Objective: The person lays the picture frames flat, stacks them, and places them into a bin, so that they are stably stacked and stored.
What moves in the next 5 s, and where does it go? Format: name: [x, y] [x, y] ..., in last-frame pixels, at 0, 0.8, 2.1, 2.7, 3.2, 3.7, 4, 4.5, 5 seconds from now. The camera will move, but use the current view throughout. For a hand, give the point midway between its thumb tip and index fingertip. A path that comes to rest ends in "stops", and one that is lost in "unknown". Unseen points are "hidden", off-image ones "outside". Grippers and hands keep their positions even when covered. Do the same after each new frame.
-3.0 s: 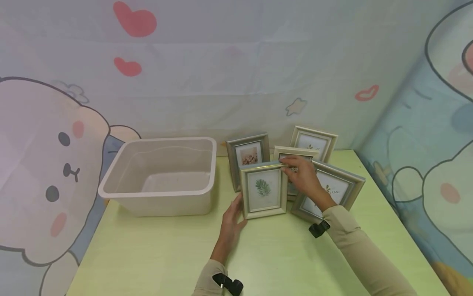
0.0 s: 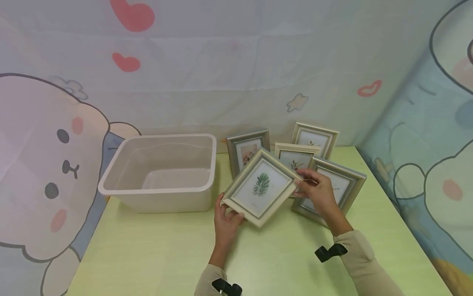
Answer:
gold picture frame with green leaf print: [262, 187] [265, 198] [267, 204] [268, 209] [268, 212] [268, 211] [268, 210] [267, 212] [267, 216]
left hand: [232, 200] [232, 197] [234, 191] [231, 190] [232, 192] [234, 195] [233, 196] [232, 198] [232, 201]
right hand: [289, 176] [290, 179] [293, 184] [297, 191] [296, 193] [296, 194] [296, 195] [294, 197] [292, 200]

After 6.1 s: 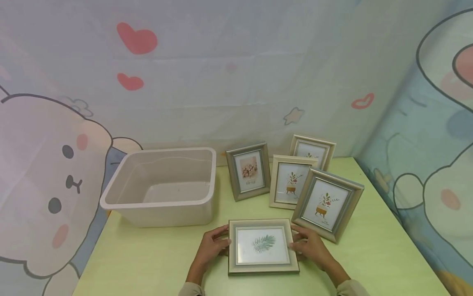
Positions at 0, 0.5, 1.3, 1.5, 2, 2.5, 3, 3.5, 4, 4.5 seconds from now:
left hand: [229, 228] [230, 231] [228, 233] [229, 233] [228, 231] [229, 220] [254, 209] [271, 201] [285, 199] [294, 200]
right hand: [285, 231] [284, 232] [283, 233] [283, 234] [284, 233] [293, 217] [321, 192] [342, 182] [351, 181] [347, 183]

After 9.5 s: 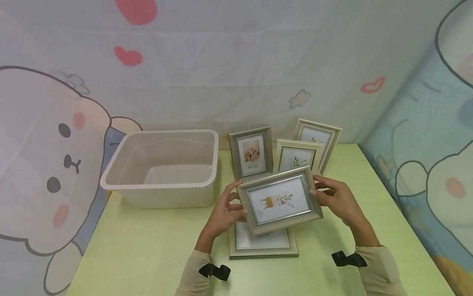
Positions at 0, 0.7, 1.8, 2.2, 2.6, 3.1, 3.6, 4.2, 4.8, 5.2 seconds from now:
right hand: [307, 182] [302, 181] [298, 188] [299, 193] [298, 192] [298, 194] [299, 198] [301, 195] stops

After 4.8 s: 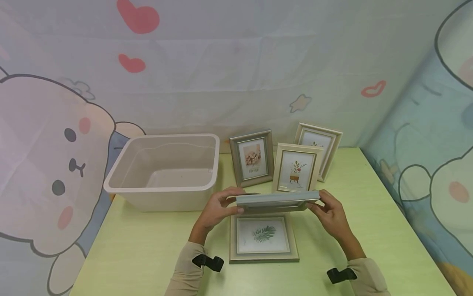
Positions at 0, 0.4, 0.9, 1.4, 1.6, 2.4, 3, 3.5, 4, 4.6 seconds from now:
silver picture frame with potted plant print: [276, 202] [275, 203] [270, 209] [266, 219] [266, 222] [264, 228] stops
left hand: [243, 199] [240, 196] [236, 187] [234, 193] [233, 197] [231, 206] [231, 206] [230, 207] stops
right hand: [301, 196] [300, 196] [294, 198] [291, 202] [290, 204] [285, 212] [286, 213] stops

